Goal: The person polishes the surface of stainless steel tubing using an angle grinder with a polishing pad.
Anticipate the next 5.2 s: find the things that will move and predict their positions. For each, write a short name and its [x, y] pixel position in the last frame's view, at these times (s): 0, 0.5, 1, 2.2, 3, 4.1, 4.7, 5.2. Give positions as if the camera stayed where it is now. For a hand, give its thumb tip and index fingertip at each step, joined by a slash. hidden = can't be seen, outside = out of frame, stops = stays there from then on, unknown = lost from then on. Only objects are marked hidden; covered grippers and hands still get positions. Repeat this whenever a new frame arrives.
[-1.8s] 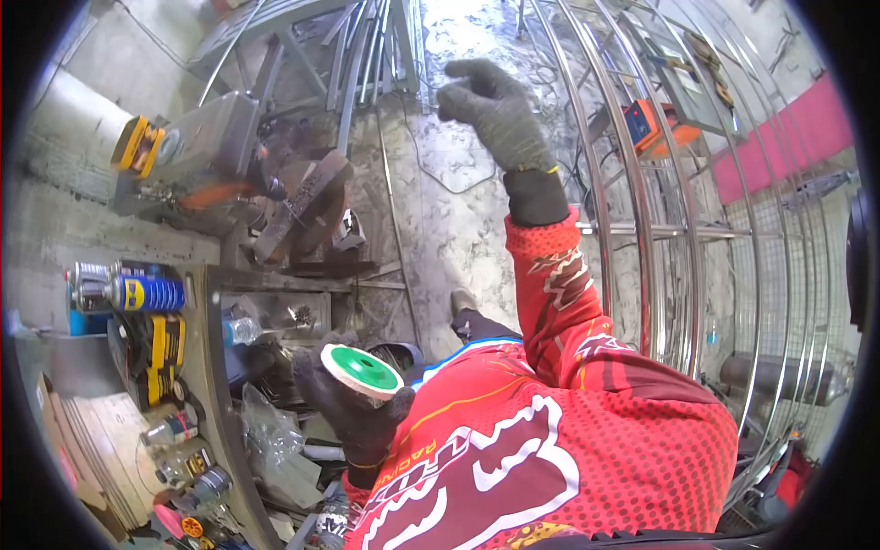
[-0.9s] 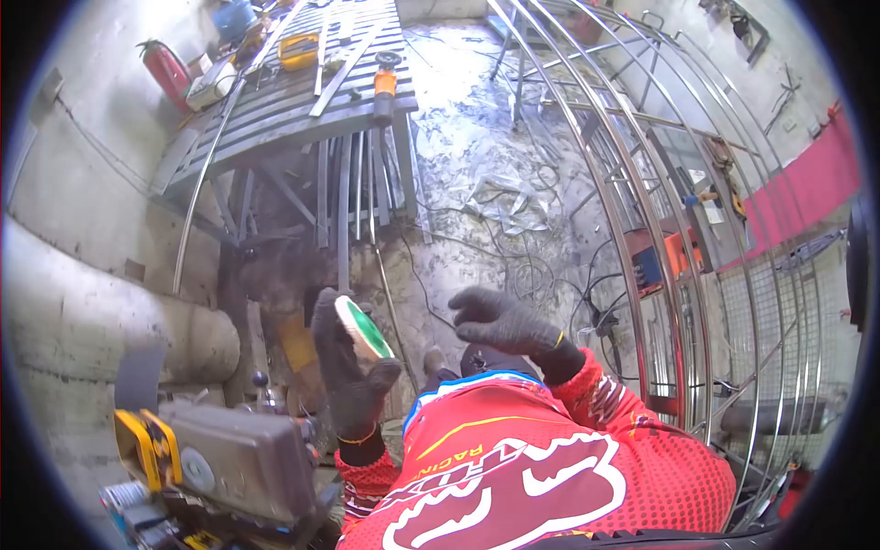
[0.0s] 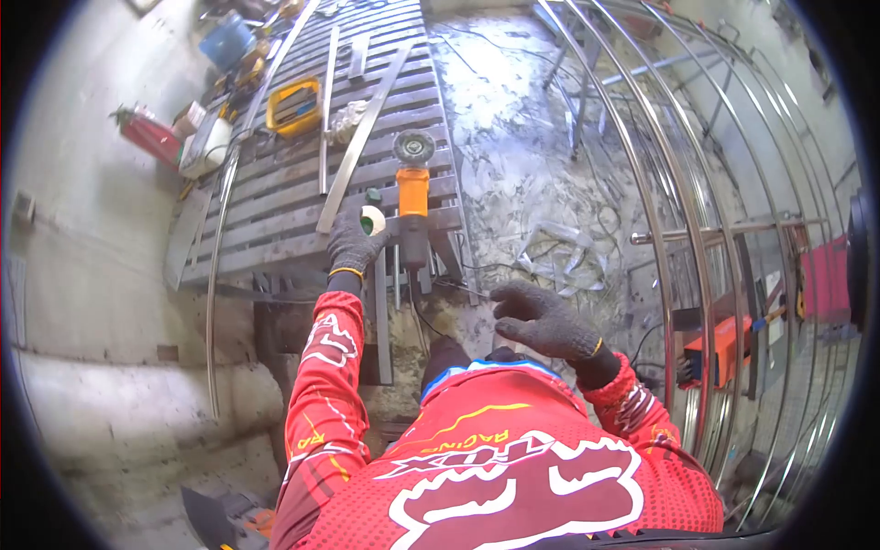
white felt polishing pad with green backing: [371, 220] [356, 201] stops
orange angle grinder: [413, 199] [411, 196] [433, 190] [474, 221] [470, 250] [467, 239] [484, 243] [488, 230]
worn gray polishing pad with green backing: [414, 146] [410, 143] [431, 111] [442, 122] hidden [481, 157] [503, 148] [506, 137]
small metal lock nut: [414, 146] [410, 143] [429, 113] hidden hidden [480, 165] [499, 127] hidden
left hand: [386, 233]/[361, 210] [428, 241]/[394, 210] [413, 262]/[417, 214] [473, 185]/[461, 94] [483, 142]/[483, 95] [451, 147]/[445, 125] [499, 196]/[495, 143] [506, 180]/[503, 122]
right hand: [498, 327]/[494, 298] [470, 265]/[473, 248] [478, 156]/[433, 162] [490, 210]/[461, 164] [497, 208]/[482, 167] [457, 226]/[460, 184] [537, 183]/[489, 160] [535, 169]/[483, 152]

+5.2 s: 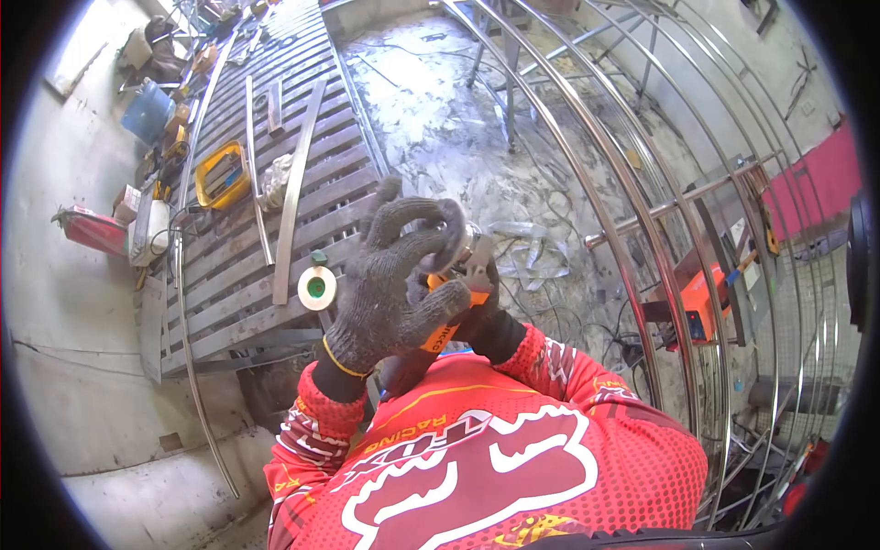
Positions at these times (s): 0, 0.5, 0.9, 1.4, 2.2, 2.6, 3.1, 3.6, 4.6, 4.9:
white felt polishing pad with green backing: [316, 287] [316, 287] [316, 287] [316, 287] [316, 287] [316, 287] [316, 287] [317, 280] [524, 226] [510, 238]
orange angle grinder: [447, 313] [443, 312] [433, 308] [439, 314] [414, 323] [369, 332] [395, 320] [411, 305] [495, 313] [505, 308]
worn gray polishing pad with green backing: [447, 234] [435, 220] [428, 220] [422, 229] [263, 310] [243, 308] [250, 276] stops
left hand: [455, 288]/[442, 228] [446, 273]/[429, 221] [432, 231]/[411, 230] [428, 244]/[425, 244] [238, 315]/[254, 294] [226, 308]/[229, 300] [264, 271]/[251, 277] [336, 295]/[310, 272] [528, 273]/[521, 210] [470, 221]/[440, 193]
right hand: [479, 244]/[426, 245] [475, 242]/[421, 239] [467, 245]/[412, 247] [469, 254]/[428, 257] [444, 263]/[402, 280] [399, 285]/[363, 291] [441, 274]/[392, 277] [449, 268]/[408, 259] [525, 252]/[469, 256] [525, 257]/[483, 265]

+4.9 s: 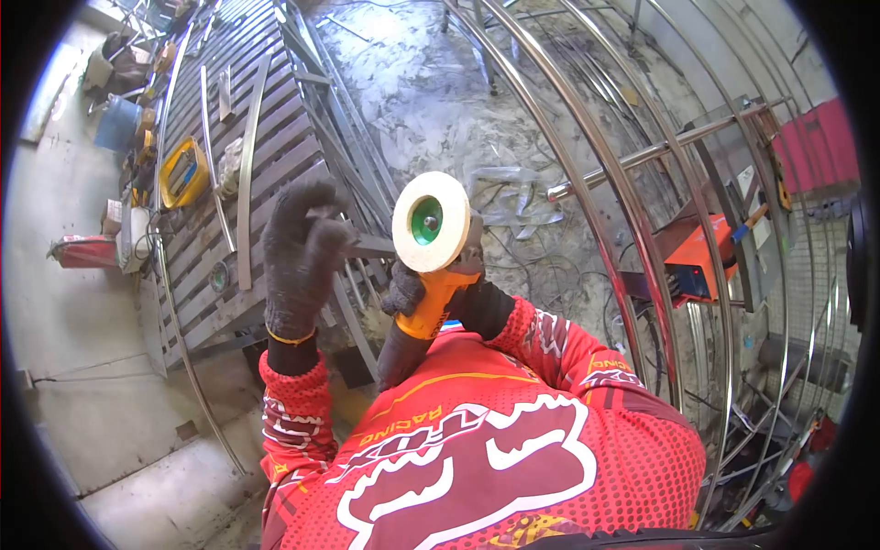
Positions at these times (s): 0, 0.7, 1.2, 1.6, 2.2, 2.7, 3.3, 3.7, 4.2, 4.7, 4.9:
white felt polishing pad with green backing: [430, 221] [406, 232] [413, 232] [410, 237] [413, 238] [409, 239] [413, 236] [419, 234] [421, 237] [415, 241] [413, 242]
left hand: [349, 225]/[329, 191] [370, 235]/[354, 198] [399, 223]/[394, 209] [402, 239]/[396, 230] [393, 249]/[401, 230] [377, 250]/[387, 225] [382, 238]/[401, 221] [422, 268]/[406, 195] [429, 275]/[416, 201] [394, 245]/[403, 231] [382, 245]/[399, 224]
right hand: [452, 241]/[400, 256] [442, 236]/[399, 251] [465, 238]/[398, 258] [435, 262]/[389, 270] [430, 264]/[393, 254] [439, 247]/[398, 256] [449, 235]/[396, 257] [446, 237]/[397, 246] [415, 272]/[392, 252] [439, 248]/[396, 256] [431, 249]/[394, 255]

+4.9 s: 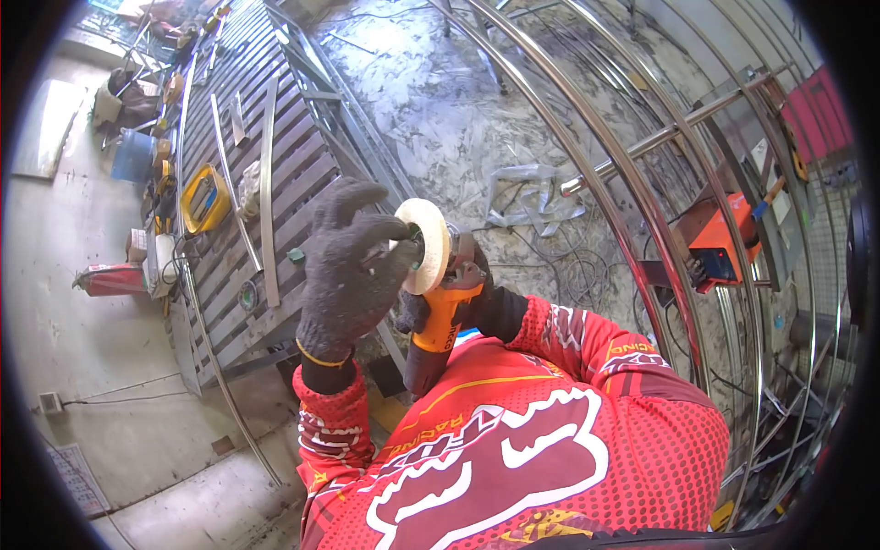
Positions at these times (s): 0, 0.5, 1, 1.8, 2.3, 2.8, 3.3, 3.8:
white felt polishing pad with green backing: [425, 245] [419, 243] [410, 249] [380, 235] [372, 242] [376, 233] [379, 225] [387, 214]
orange angle grinder: [443, 315] [440, 314] [439, 314] [422, 305] [418, 304] [420, 302] [428, 301] [427, 302]
left hand: [387, 251]/[402, 229] [398, 249]/[392, 223] [405, 260]/[390, 204] [371, 224]/[373, 202] [366, 213]/[375, 194] [387, 211]/[383, 193] [398, 225]/[388, 198] [407, 213]/[395, 200]
right hand: [444, 251]/[406, 260] [460, 246]/[405, 273] [433, 260]/[406, 259] [438, 237]/[396, 269] [436, 240]/[392, 269] [437, 234]/[394, 256] [448, 235]/[400, 262] [446, 238]/[402, 260]

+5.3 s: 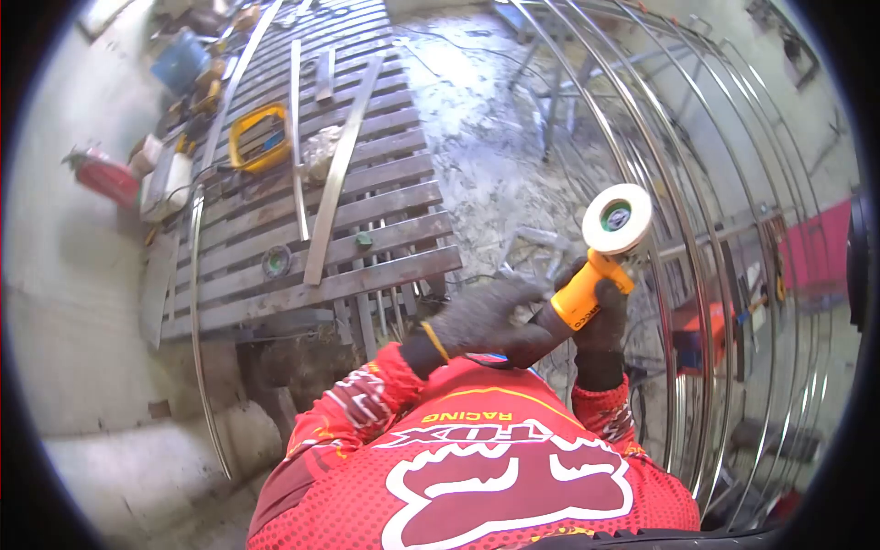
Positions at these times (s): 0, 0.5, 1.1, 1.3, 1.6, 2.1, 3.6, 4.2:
white felt polishing pad with green backing: [617, 217] [653, 248] [714, 337] [721, 425] [716, 484] [708, 519] outside outside
orange angle grinder: [583, 294] [617, 320] [663, 385] [665, 462] [668, 509] [658, 531] outside outside
left hand: [534, 327]/[531, 287] [530, 260]/[535, 236] [598, 278]/[597, 278] [649, 397]/[643, 394] [645, 475]/[642, 460] [601, 532]/[613, 522] outside outside
right hand: [610, 289]/[590, 254] [624, 309]/[658, 290] [670, 376]/[699, 373] [674, 459]/[702, 448] [680, 512]/[696, 493] [663, 544]/[675, 540] outside outside

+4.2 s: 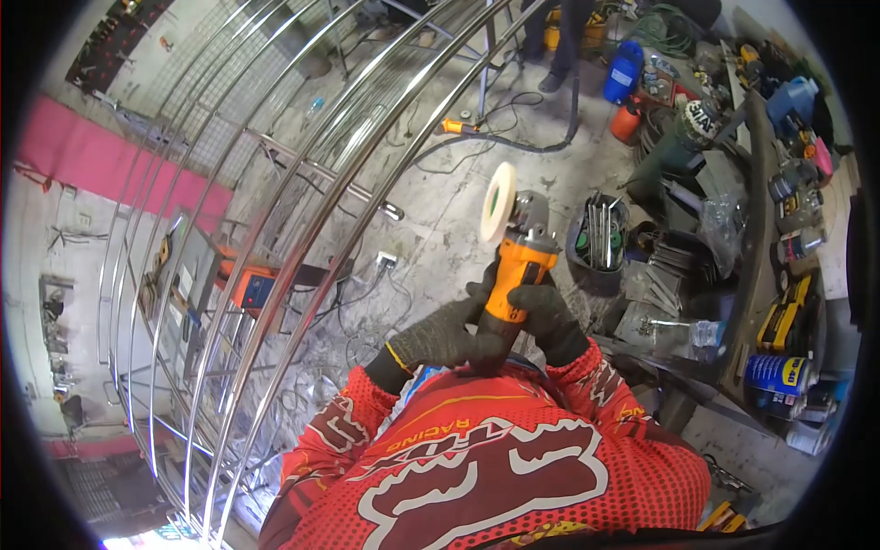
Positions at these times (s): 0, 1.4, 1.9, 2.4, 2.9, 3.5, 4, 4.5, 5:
white felt polishing pad with green backing: [498, 202] [509, 216] [510, 218] [509, 221] [512, 223] [516, 220] [509, 217] [513, 215] [517, 215]
orange angle grinder: [514, 282] [524, 293] [525, 296] [524, 297] [524, 299] [524, 298] [521, 296] [523, 295] [530, 294]
left hand: [497, 341]/[496, 320] [502, 212]/[499, 192] [500, 214]/[497, 194] [502, 218]/[515, 208] [498, 236]/[519, 220] [493, 237]/[515, 226] [495, 223]/[507, 215] [497, 223]/[509, 214] [502, 211]/[497, 193]
right hand: [516, 300]/[495, 264] [517, 301]/[508, 269] [517, 305]/[511, 271] [514, 309]/[513, 272] [510, 304]/[515, 271] [501, 302]/[518, 271] [496, 299]/[515, 270] [498, 298]/[518, 268] [516, 304]/[520, 267]

